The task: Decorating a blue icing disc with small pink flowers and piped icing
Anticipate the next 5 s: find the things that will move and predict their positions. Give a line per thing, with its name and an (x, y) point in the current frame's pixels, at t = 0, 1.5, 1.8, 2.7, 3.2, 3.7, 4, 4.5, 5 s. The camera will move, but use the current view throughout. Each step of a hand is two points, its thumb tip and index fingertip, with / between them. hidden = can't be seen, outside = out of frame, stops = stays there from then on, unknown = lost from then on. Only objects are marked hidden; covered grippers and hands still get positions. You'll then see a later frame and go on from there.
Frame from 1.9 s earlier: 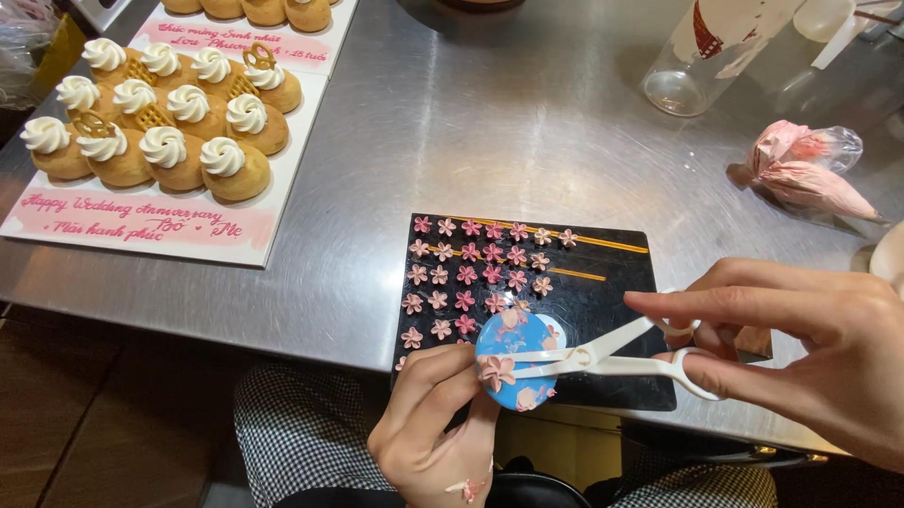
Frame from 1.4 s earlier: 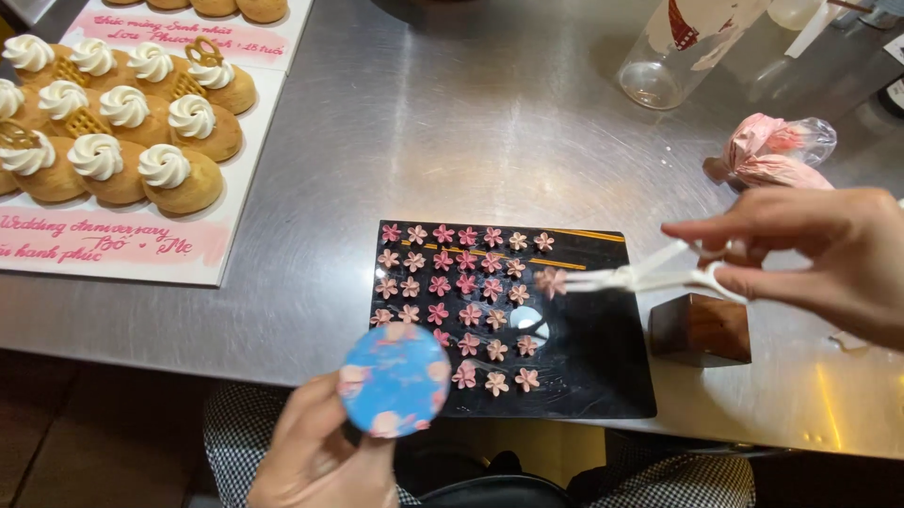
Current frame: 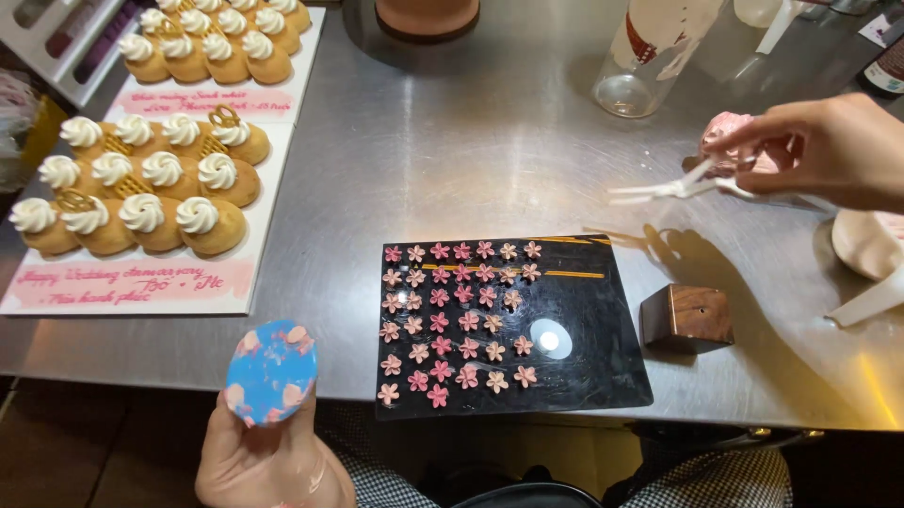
blue flower nail disc: (271, 373) hidden hidden hidden (717, 427) (750, 468) (683, 442) (678, 477) outside
white flower lifter scissors: (684, 188) (596, 196) stops
pink icing piping bag: (734, 144) hidden hidden outside outside outside outside outside outside
right hand: (737, 182)/(718, 150) outside unknown

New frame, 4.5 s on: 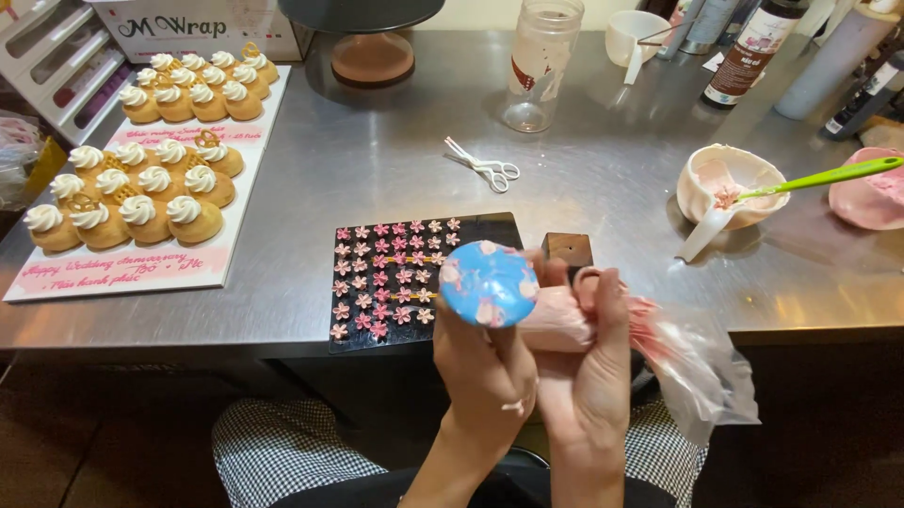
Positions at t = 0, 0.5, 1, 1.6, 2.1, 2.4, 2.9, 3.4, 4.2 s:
blue flower nail disc: (489, 284) (479, 362) (475, 375) (474, 376) (472, 379) (472, 380) (473, 380) (473, 381) (484, 379)
pink icing piping bag: (572, 319) (648, 391) (619, 383) (613, 397) (615, 402) (619, 405) (628, 407) (630, 409) (642, 415)
left hand: (501, 304)/(491, 268) (474, 369)/(474, 367) (463, 375)/(468, 372) (459, 378)/(465, 372) (457, 381)/(465, 372) (463, 380)/(484, 392) (457, 383)/(481, 388) (468, 384)/(481, 387) (479, 382)/(472, 376)
right hand: (610, 275)/(593, 306) (780, 358)/(708, 411) (707, 367)/(679, 381) (716, 354)/(667, 393) (725, 361)/(676, 402) (731, 356)/(684, 403) (739, 366)/(694, 402) (745, 369)/(695, 406) (754, 385)/(708, 417)

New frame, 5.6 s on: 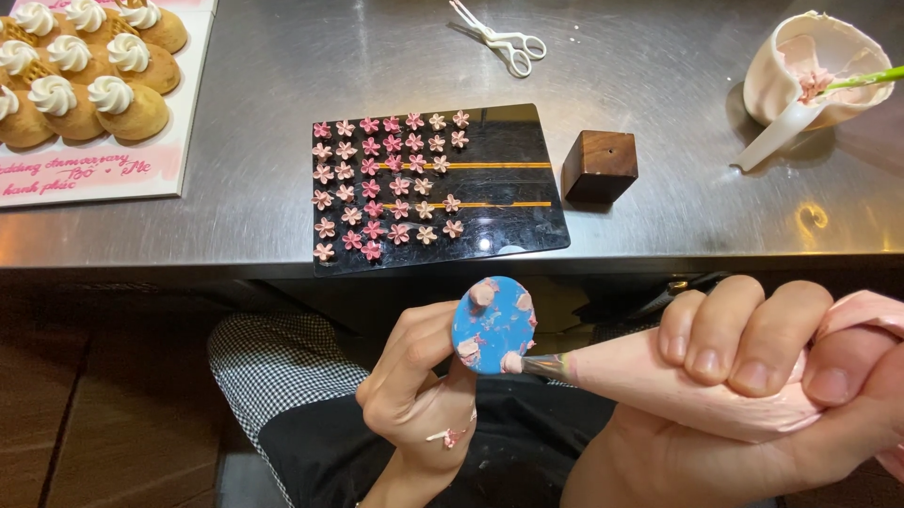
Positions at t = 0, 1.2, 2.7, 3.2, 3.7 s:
blue flower nail disc: (493, 326) (511, 332) (506, 332) (506, 339) (499, 340)
pink icing piping bag: (699, 381) (707, 397) (714, 399) (742, 414) (699, 402)
left hand: (482, 319)/(480, 326) (501, 332)/(503, 331) (493, 333)/(492, 350) (496, 341)/(489, 335) (481, 337)/(480, 339)
right hand: (900, 359)/(803, 388) outside/(816, 421) outside/(843, 414) outside/(864, 439) outside/(799, 412)

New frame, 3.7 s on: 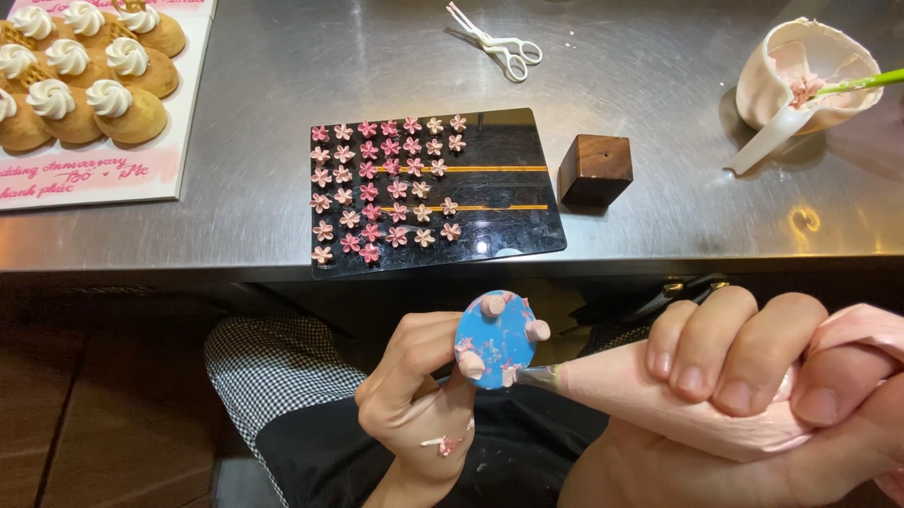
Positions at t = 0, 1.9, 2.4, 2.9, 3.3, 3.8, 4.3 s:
blue flower nail disc: (496, 340) (440, 318) (415, 294) (432, 231) (607, 186) (512, 272) (507, 339)
pink icing piping bag: (692, 398) outside outside outside (769, 392) (741, 378) (765, 438)
left hand: (478, 337)/(477, 339) (446, 301)/(457, 335) (394, 265)/(434, 281) (410, 230)/(417, 206) (616, 199)/(621, 190) (513, 297)/(512, 245) (491, 347)/(491, 375)
right hand: outside/(787, 406) outside outside outside outside/(850, 430) outside/(847, 383) outside

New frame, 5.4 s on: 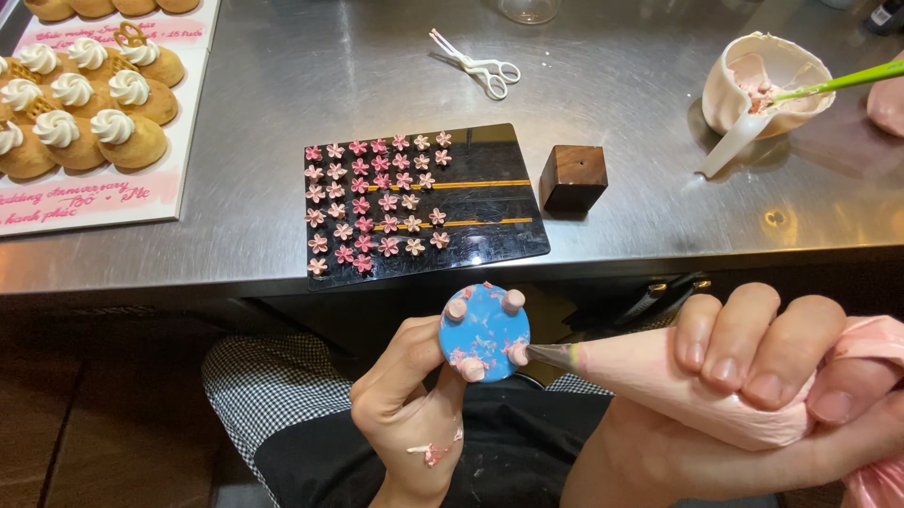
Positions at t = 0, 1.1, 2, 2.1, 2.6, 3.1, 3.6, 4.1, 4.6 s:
blue flower nail disc: (483, 333) (486, 338) (483, 337) (482, 338) (493, 366) (494, 367) (494, 371) stops
pink icing piping bag: (699, 381) (697, 375) (700, 384) (704, 388) (726, 369) (710, 370) (717, 369) (709, 369) (704, 370)
left hand: (474, 342)/(484, 356) (484, 343)/(479, 358) (483, 343)/(477, 358) (481, 342)/(476, 360) (484, 372)/(477, 365) (486, 373)/(477, 371) (487, 373)/(478, 377) (489, 383)/(483, 378) (494, 379)/(482, 376)
right hand: outside/(807, 414) outside/(804, 409) outside/(816, 419) outside/(819, 425) outside/(841, 403) outside/(800, 391) outside/(828, 403) outside/(820, 400) outside/(818, 404)

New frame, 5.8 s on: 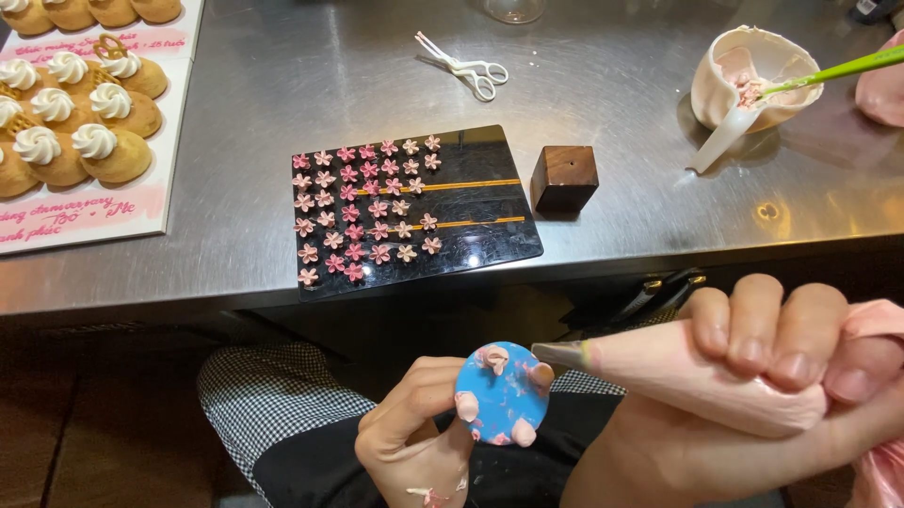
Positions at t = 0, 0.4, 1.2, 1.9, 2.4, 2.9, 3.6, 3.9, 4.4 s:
blue flower nail disc: (501, 394) (508, 391) (507, 394) (510, 397) (511, 397) (509, 397) (513, 375) (515, 385) (507, 383)
pink icing piping bag: (709, 374) (683, 367) (688, 370) (680, 372) (680, 374) (680, 383) (707, 385) (674, 391) (662, 394)
left hand: (492, 392)/(481, 405) (501, 385)/(492, 397) (503, 389)/(493, 397) (499, 394)/(500, 402) (504, 393)/(502, 403) (507, 396)/(499, 402) (507, 379)/(495, 387) (514, 384)/(498, 392) (508, 388)/(496, 392)
right hand: (896, 374)/(824, 400) (900, 378)/(786, 386) (894, 373)/(788, 396) (887, 382)/(781, 399) (886, 382)/(780, 399) (893, 387)/(782, 415) (893, 385)/(819, 409) (887, 394)/(778, 411) (858, 386)/(769, 418)

